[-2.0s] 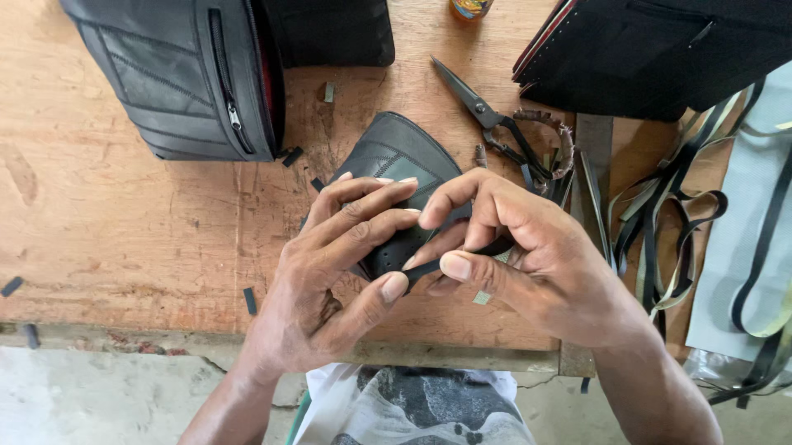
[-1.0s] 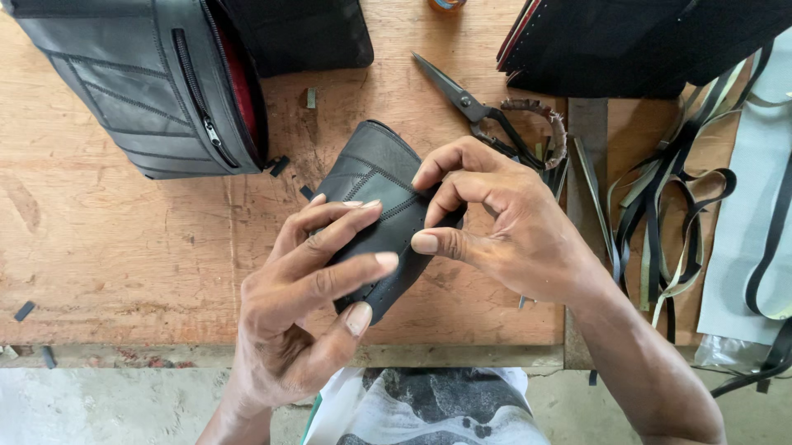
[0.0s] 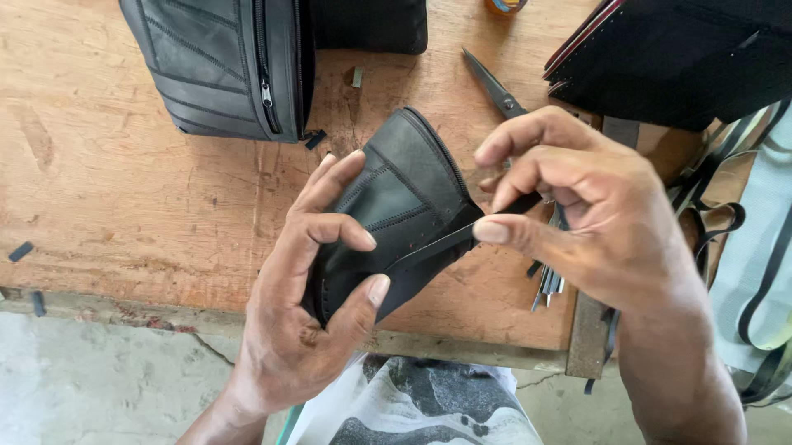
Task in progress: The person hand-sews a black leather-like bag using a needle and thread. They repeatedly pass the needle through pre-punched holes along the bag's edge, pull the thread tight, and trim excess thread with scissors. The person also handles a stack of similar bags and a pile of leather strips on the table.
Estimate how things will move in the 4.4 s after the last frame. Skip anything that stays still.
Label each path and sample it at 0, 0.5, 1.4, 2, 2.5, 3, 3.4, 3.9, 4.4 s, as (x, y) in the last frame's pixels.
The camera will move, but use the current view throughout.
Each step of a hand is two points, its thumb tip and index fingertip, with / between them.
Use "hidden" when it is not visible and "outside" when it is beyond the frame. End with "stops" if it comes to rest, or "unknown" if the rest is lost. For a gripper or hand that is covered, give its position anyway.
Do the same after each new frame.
black leather pouch with red lining: (394, 210) (382, 223) (383, 229) (387, 304) (378, 205) (399, 151) (417, 170) (397, 147) (401, 146)
black edge trim strip: (433, 251) (415, 254) (409, 259) (387, 304) (356, 239) (406, 155) (461, 184) (419, 129) (418, 147)
pale-backed strip offcut: (634, 211) (634, 211) (634, 211) (634, 211) (634, 211) (634, 211) (634, 211) (570, 221) (590, 209)
left hand: (379, 286)/(363, 246) (360, 289)/(337, 265) (352, 295)/(320, 277) (399, 346)/(389, 185) (307, 234)/(238, 131) (377, 230)/(345, 147) (410, 231)/(394, 166) (371, 225)/(357, 198) (345, 215)/(351, 169)
right hand: (483, 235)/(494, 216) (471, 211)/(472, 196) (459, 214)/(458, 205) (405, 301)/(410, 284) (487, 130)/(481, 102) (469, 183)/(462, 166) (420, 205)/(520, 78) (555, 140)/(566, 121) (589, 156)/(594, 141)

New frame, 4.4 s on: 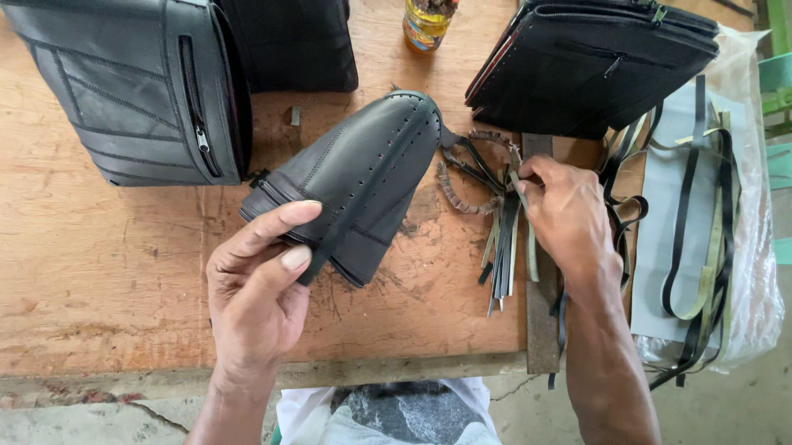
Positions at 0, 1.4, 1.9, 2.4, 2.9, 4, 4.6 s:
black leather pouch with red lining: (353, 185) (368, 181) (366, 172) (385, 196) (379, 193) (376, 200) (373, 200)
large scissors with wrapped handles: (468, 151) (457, 165) (558, 109) (494, 332) (476, 334) (490, 336) (501, 327)
black edge trim strip: (369, 185) (387, 188) (389, 171) (416, 209) stops
pale-backed strip offcut: (530, 229) (504, 216) stops
left hand: (303, 254)/(306, 209) (334, 268)/(331, 212) (337, 257)/(332, 185) (366, 257)/(366, 206) (356, 268)/(361, 221) (365, 288)/(367, 225) (361, 286)/(362, 218)
right hand: (524, 182)/(527, 168) (442, 162)/(445, 163) (509, 192)/(503, 163) (494, 371)/(492, 359) (481, 382)/(495, 369) (490, 370)/(520, 365) (503, 360)/(535, 356)

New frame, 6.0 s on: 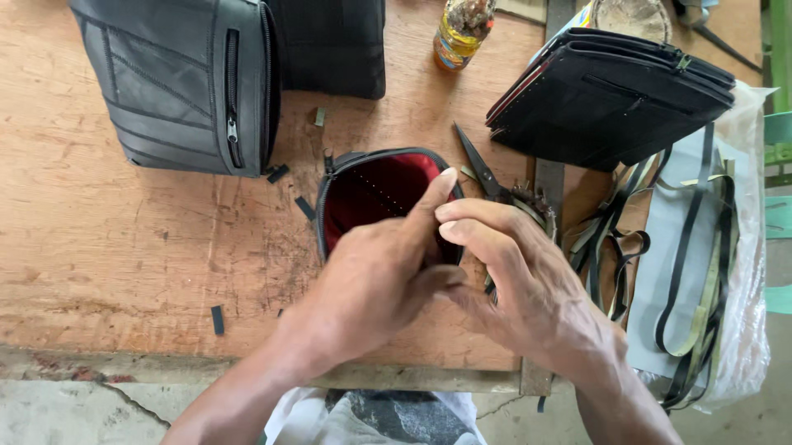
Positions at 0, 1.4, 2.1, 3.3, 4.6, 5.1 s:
black leather pouch with red lining: (384, 208) (549, 103) (509, 228) (469, 256) (523, 219) (487, 262)
short pale scrap: (319, 117) (307, 184) hidden hidden (235, 267) (235, 267)
small black scrap: (306, 208) hidden hidden (252, 231) (217, 248) (217, 248)
left hand: (460, 270)/(460, 153) (340, 240)/(334, 236) (346, 225)/(315, 156) (344, 298)/(346, 216) (345, 276)/(363, 223) (358, 274)/(365, 220)
right hand: (440, 298)/(455, 227) (465, 186)/(480, 199) (458, 261)/(465, 251) (438, 250)/(446, 236) (460, 242)/(470, 222) (449, 278)/(458, 258)

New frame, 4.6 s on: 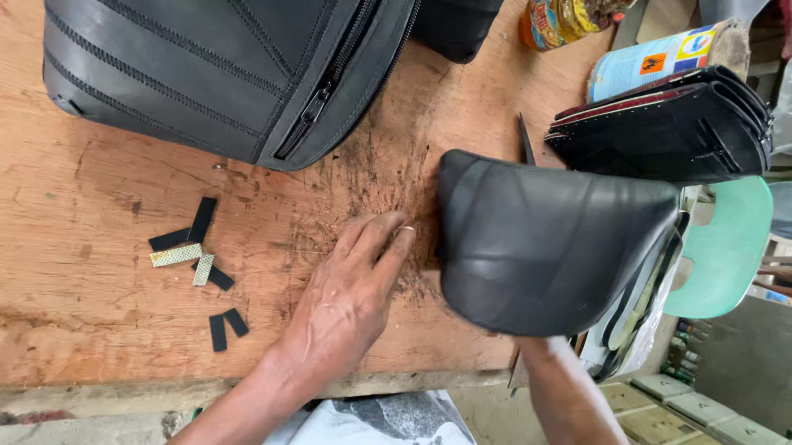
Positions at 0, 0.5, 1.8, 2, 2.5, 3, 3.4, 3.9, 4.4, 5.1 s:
black leather pouch with red lining: (551, 241) (496, 271) (538, 264) (478, 275) (485, 257) (533, 240) (532, 236) (526, 261) (536, 245) (515, 278)
left hand: (362, 286)/(397, 227) (380, 285)/(402, 225) (405, 275)/(408, 226) (517, 368)/(465, 244) (441, 268)/(474, 201) (513, 308)/(520, 229) (412, 275)/(424, 237) (391, 260)/(398, 224) stops
right hand: (474, 248)/(488, 229) (453, 282)/(465, 261) (467, 279)/(481, 254) (422, 282)/(431, 252) (467, 277)/(482, 250) (473, 244)/(490, 214) (467, 235)/(482, 203) (457, 255)/(472, 218) (472, 252)/(489, 214) (456, 303)/(467, 261)

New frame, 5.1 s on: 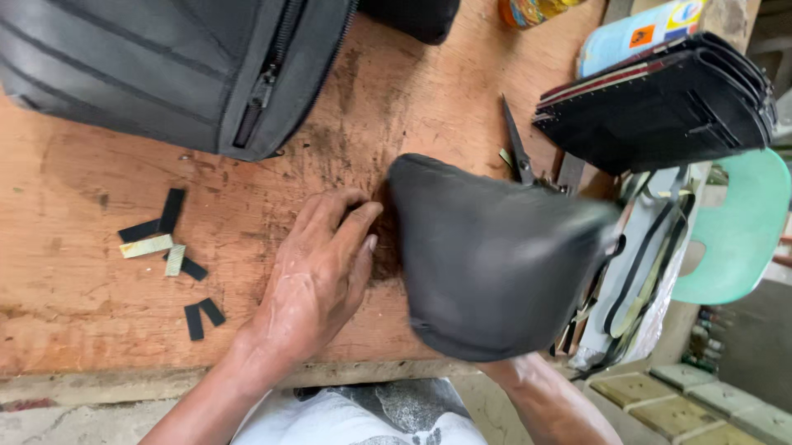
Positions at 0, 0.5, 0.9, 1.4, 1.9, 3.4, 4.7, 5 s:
black leather pouch with red lining: (495, 257) (487, 252) (484, 195) (469, 202) (467, 198) (491, 198) stops
left hand: (366, 242)/(373, 203) (367, 244)/(372, 200) (370, 258)/(385, 204) (354, 235)/(365, 194) (364, 263)/(375, 210) (360, 231)/(373, 186) stops
right hand: (436, 285)/(446, 242) (453, 277)/(458, 231) (491, 253)/(474, 209) (481, 288)/(458, 248) (465, 264)/(445, 227) (499, 222)/(481, 213) (476, 196)/(457, 189) (483, 209)/(465, 204)

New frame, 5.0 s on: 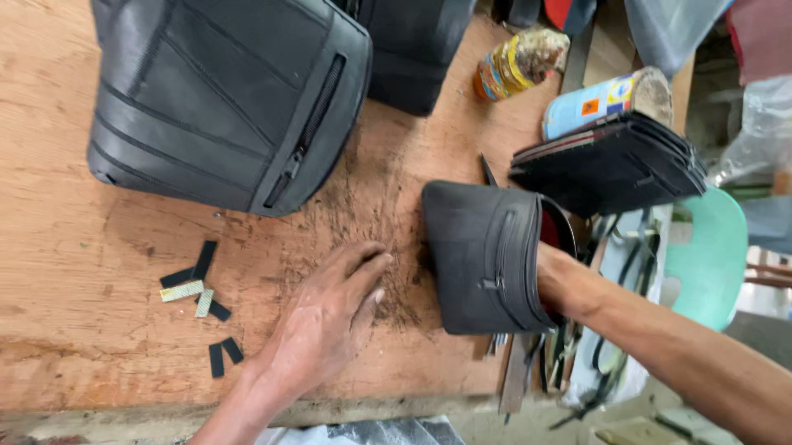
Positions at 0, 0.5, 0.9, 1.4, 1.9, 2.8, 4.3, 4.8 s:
black leather pouch with red lining: (493, 257) (491, 265) (488, 262) (496, 240) (472, 293) (486, 313) (487, 314) (471, 316)
left hand: (378, 295)/(387, 256) (384, 297)/(390, 261) (382, 290)/(390, 256) (395, 292)/(397, 250) (492, 315)/(445, 194) (532, 327)/(509, 256) (546, 343)/(526, 238) (487, 287)/(474, 251)
right hand: (487, 265)/(469, 259) (485, 280)/(467, 274) (493, 290)/(477, 290) (498, 224)/(481, 219) (479, 264)/(464, 250) (490, 282)/(475, 267) (467, 275)/(446, 255) (478, 290)/(457, 267)

